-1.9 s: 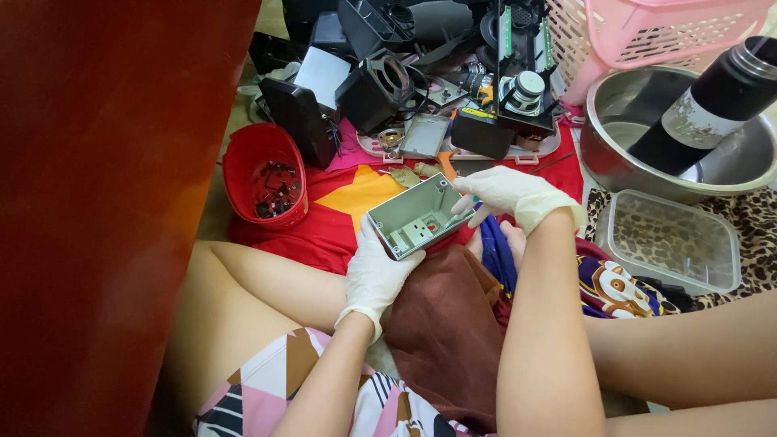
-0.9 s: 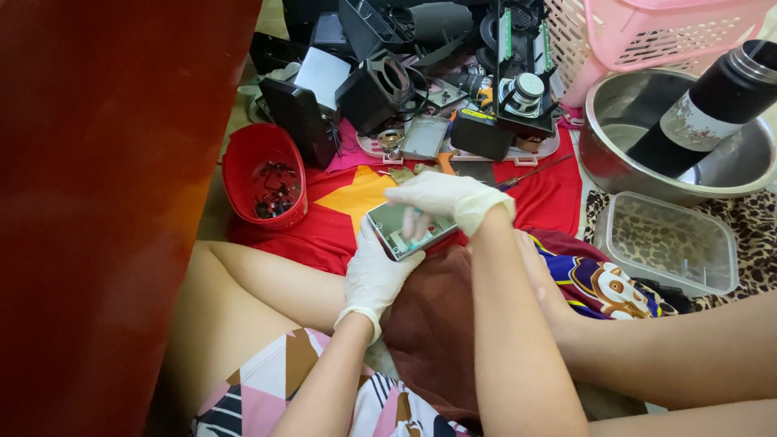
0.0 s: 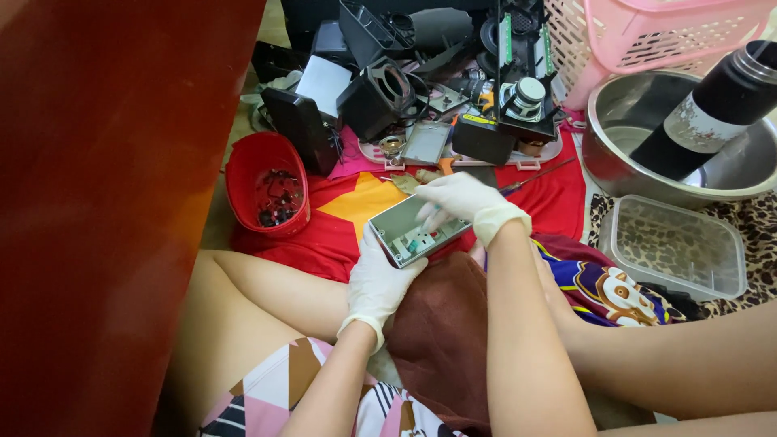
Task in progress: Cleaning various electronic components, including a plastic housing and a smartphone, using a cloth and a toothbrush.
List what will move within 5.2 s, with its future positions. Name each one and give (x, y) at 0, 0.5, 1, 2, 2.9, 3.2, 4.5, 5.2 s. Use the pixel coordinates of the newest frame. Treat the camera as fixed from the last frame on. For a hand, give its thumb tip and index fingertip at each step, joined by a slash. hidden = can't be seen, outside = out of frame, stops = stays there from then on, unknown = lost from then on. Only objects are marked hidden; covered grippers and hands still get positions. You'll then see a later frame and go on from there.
teal and white toothbrush: (429, 225) (451, 213) (456, 217) (459, 214) (455, 219) (455, 219) (461, 214) (462, 221)
right hand: (410, 189)/(416, 200) (452, 178)/(456, 171) (461, 188)/(463, 190) (464, 190)/(463, 193) (463, 198)/(459, 208) (478, 194)/(466, 199) (484, 193)/(464, 197) (488, 194)/(465, 198)

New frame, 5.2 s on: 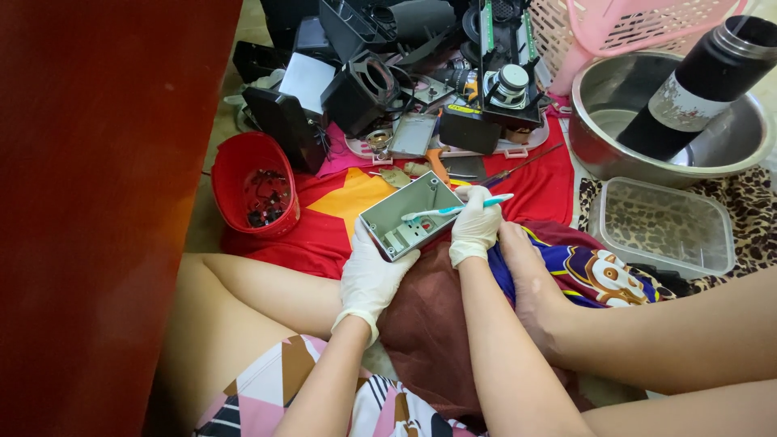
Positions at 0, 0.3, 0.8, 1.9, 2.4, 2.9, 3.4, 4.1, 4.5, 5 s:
teal and white toothbrush: (458, 209) (456, 216) (459, 206) (466, 173) (453, 177) (451, 174) (456, 168) (453, 182) (453, 182) (451, 191)
right hand: (482, 180)/(461, 185) (483, 181)/(461, 186) (480, 181)/(464, 185) (458, 148)/(449, 159) (432, 155)/(435, 170) (454, 145)/(452, 148) (467, 136)/(455, 141) (456, 146)/(449, 150) (459, 147)/(455, 149) (456, 151)/(447, 164)

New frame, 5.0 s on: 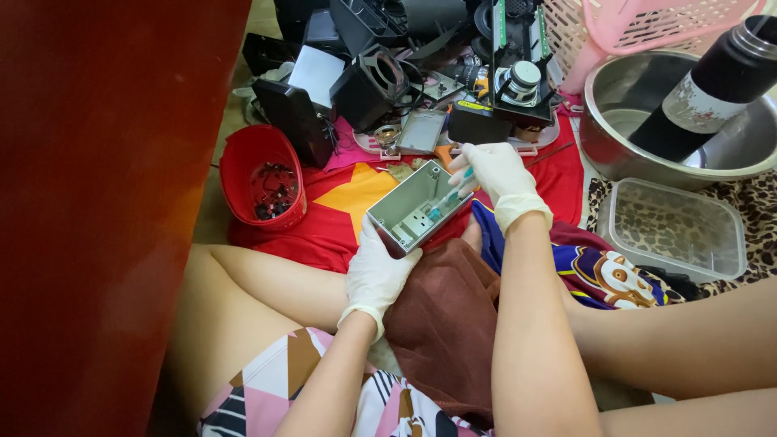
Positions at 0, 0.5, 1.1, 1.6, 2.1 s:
left hand: (420, 249)/(369, 213) (419, 250)/(370, 215) (419, 247)/(368, 213) (378, 213)/(340, 213) (285, 181)/(305, 204)

